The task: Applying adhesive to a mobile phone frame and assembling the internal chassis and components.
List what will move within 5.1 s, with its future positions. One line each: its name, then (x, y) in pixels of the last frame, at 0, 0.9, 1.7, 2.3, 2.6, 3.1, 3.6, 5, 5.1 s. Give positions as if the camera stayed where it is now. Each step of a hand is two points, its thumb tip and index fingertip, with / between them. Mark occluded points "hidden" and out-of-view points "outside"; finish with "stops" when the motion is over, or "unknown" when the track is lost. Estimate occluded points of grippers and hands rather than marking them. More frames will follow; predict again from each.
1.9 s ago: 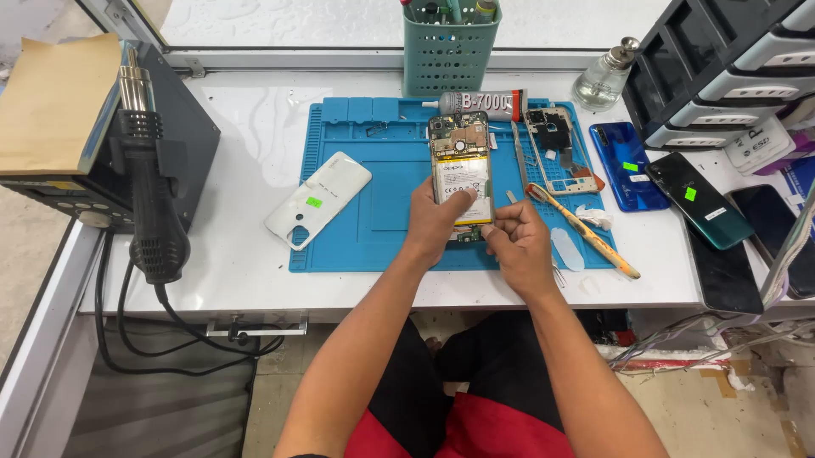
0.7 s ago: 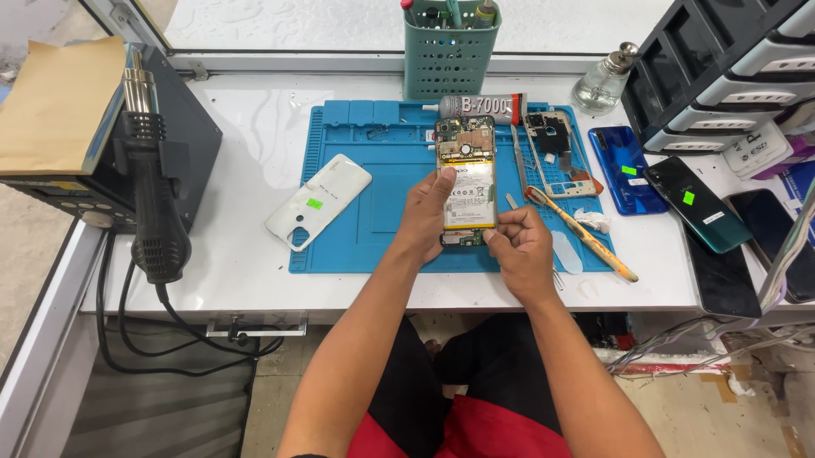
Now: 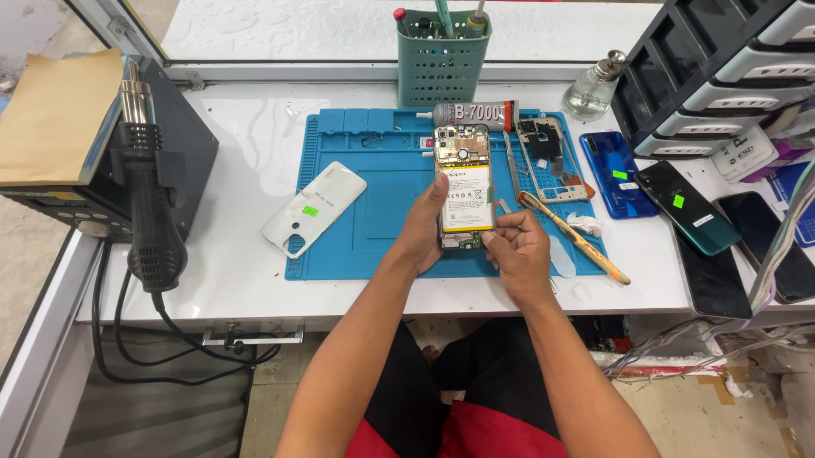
opened Oppo phone with exposed battery: (465, 186) (451, 193) (411, 182) (431, 189) (428, 188) (428, 189) (428, 189) (418, 187) (419, 186)
small black speaker module: hidden hidden (501, 247) (499, 245) (501, 249) (451, 239) (451, 241) (441, 237) (441, 237)
left hand: (451, 164)/(463, 163) (472, 198)/(454, 183) (433, 179)/(421, 161) (436, 176)/(449, 169) (423, 170)/(453, 165) (418, 168)/(457, 167) (422, 171)/(456, 166) (409, 169)/(447, 164) (408, 168)/(446, 163)
right hand: (486, 234)/(494, 224) (481, 236)/(485, 224) (586, 213)/(580, 207) (506, 255)/(496, 229) (505, 242)/(503, 237) (467, 235)/(469, 234) (464, 236)/(469, 233) (450, 231)/(477, 217) (450, 231)/(468, 215)

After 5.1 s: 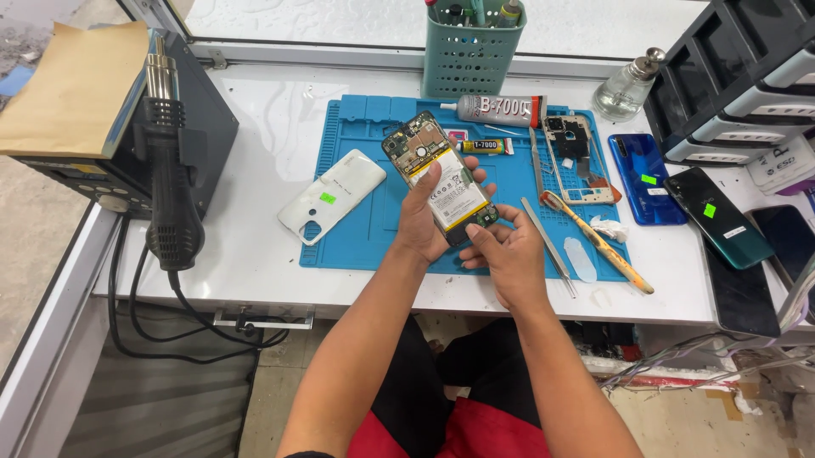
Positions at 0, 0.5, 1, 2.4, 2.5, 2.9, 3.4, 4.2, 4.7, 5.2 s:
opened Oppo phone with exposed battery: (441, 179) (451, 179) (474, 166) (479, 170) (480, 170) (479, 166) (477, 171) (448, 184) (444, 187) (432, 193)
small black speaker module: (461, 233) (465, 237) hidden hidden hidden hidden hidden (461, 238) (458, 242) (449, 246)
left hand: (432, 160)/(471, 156) (461, 193)/(475, 155) (487, 239)/(514, 176) (492, 236)/(515, 185) (493, 233)/(516, 192) (492, 229)/(514, 188) (488, 234)/(512, 180) (401, 162)/(476, 146) (402, 162)/(476, 149) (398, 161)/(453, 160)
right hand: (470, 227)/(489, 212) (476, 227)/(487, 230) (497, 219)/(508, 225) (502, 229)/(502, 229) (504, 228)/(504, 230) (502, 234)/(502, 233) (502, 232)/(499, 233) (484, 239)/(486, 231) (492, 241)/(504, 222) (488, 240)/(503, 219)

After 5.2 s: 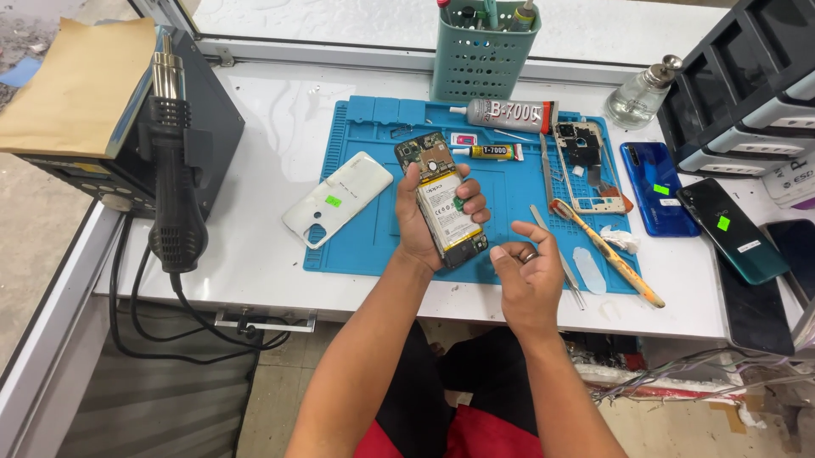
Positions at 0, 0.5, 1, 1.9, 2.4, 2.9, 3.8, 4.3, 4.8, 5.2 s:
opened Oppo phone with exposed battery: (442, 200) (448, 201) (457, 203) (459, 201) (456, 199) (457, 199) (461, 203) stops
beige phone midframe with black shield: (587, 167) (587, 167) (587, 167) (587, 167) (587, 167) (587, 161) (570, 146) (490, 187) (463, 200) (464, 202)
left hand: (408, 166)/(465, 167) (414, 170)/(483, 168) (419, 171)/(500, 167) (405, 165)/(499, 168) (411, 162)/(488, 162) (411, 163)/(488, 162) (413, 163)/(494, 163) (416, 164)/(488, 170) (418, 166)/(479, 158) (431, 165)/(480, 158)
right hand: (498, 249)/(514, 227) (488, 251)/(495, 240) (530, 254)/(534, 247) (489, 284)/(490, 282) (585, 215)/(595, 200) (570, 190)/(599, 176) (595, 187)/(582, 173) (496, 238)/(511, 214) (458, 245)/(488, 216) (456, 246)/(490, 213)

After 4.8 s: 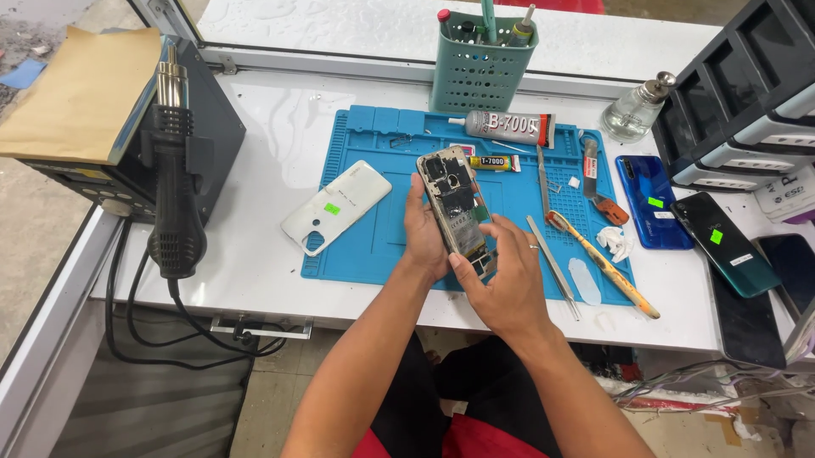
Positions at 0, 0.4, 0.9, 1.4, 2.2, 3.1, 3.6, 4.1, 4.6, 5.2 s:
opened Oppo phone with exposed battery: (455, 216) (455, 218) (448, 209) (445, 207) (442, 208) (446, 211) (454, 217) (471, 233) (478, 241) (478, 241)
beige phone midframe with black shield: (458, 211) (459, 213) (449, 206) (444, 204) (441, 207) (445, 211) (452, 216) (470, 233) (477, 241) (477, 241)
left hand: (414, 177)/(474, 170) (427, 176)/(475, 170) (408, 173)/(461, 160) (403, 175)/(457, 157) (397, 176)/(459, 160) (404, 173)/(476, 163) (414, 175)/(491, 174) (441, 177)/(518, 201) (458, 185)/(523, 207) (459, 182)/(515, 202)
right hand: (453, 255)/(482, 227) (451, 256)/(485, 225) (474, 257)/(506, 222) (460, 268)/(461, 266) (489, 249)/(480, 244) (495, 254)/(493, 263) (495, 254)/(491, 272) (515, 169)/(490, 193) (513, 174)/(497, 190) (512, 181)/(503, 210)

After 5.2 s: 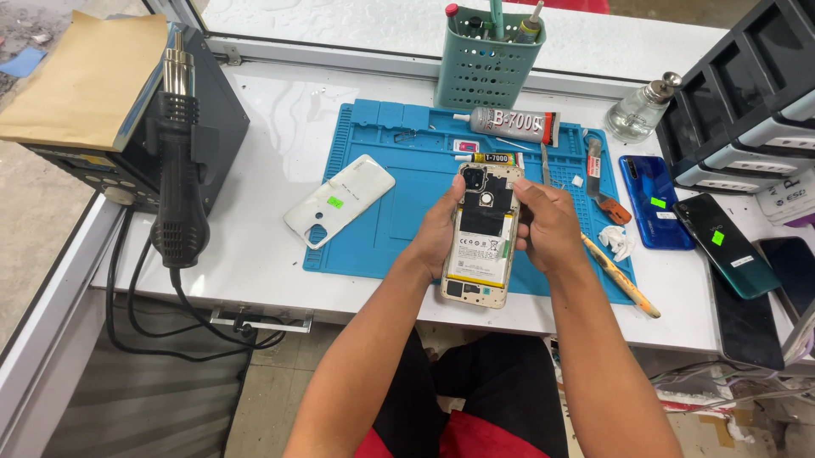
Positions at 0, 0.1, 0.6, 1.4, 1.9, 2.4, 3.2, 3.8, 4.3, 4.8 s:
opened Oppo phone with exposed battery: (481, 235) (482, 234) (479, 235) (479, 228) (473, 226) (473, 220) (468, 215) (481, 219) (487, 219) (501, 216)
beige phone midframe with black shield: (481, 234) (482, 233) (479, 234) (479, 227) (473, 225) (473, 219) (468, 214) (481, 218) (487, 218) (501, 214)
left hand: (464, 176)/(519, 198) (466, 173)/(512, 199) (475, 178)/(495, 193) (471, 174)/(491, 187) (464, 173)/(487, 186) (456, 171)/(480, 180) (427, 156)/(452, 156) (479, 148)/(474, 178) (481, 147)/(481, 176) (473, 159)/(492, 153)
right hand: (516, 177)/(507, 205) (516, 176)/(502, 205) (503, 191)/(497, 235) (504, 212)/(486, 245) (497, 232)/(483, 254) (499, 245)/(483, 264) (505, 237)/(487, 225) (515, 242)/(494, 230) (522, 243)/(500, 233) (541, 242)/(515, 233)

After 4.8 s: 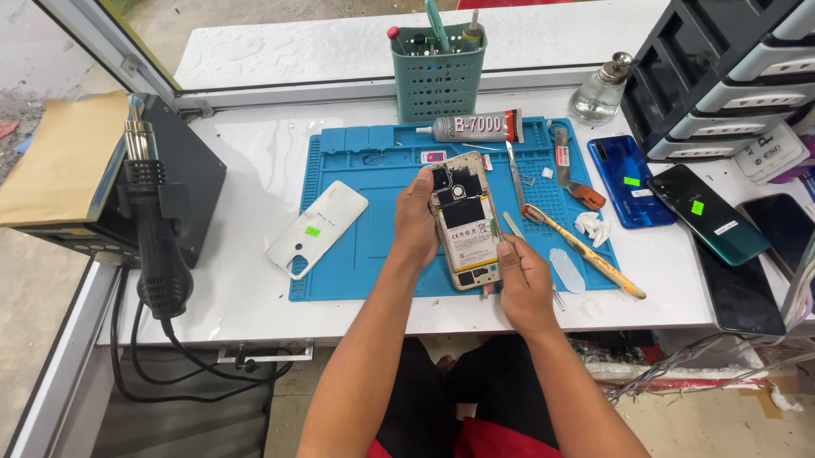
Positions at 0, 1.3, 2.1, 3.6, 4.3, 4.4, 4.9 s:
opened Oppo phone with exposed battery: (466, 221) (499, 206) (488, 206) (468, 206) (442, 211) (439, 209) (421, 207)
beige phone midframe with black shield: (466, 220) (500, 205) (490, 204) (466, 205) (442, 211) (439, 209) (421, 207)
left hand: (429, 172)/(450, 162) (480, 218)/(517, 212) (495, 248)/(519, 228) (455, 181)/(475, 186) (462, 190)/(446, 181) (457, 188)/(442, 177) (429, 185)/(423, 179)
right hand: (507, 241)/(483, 236) (528, 232)/(511, 228) (521, 229)/(504, 229) (458, 264)/(472, 283) (476, 281)/(495, 278) (501, 276)/(515, 272) (779, 249)/outside

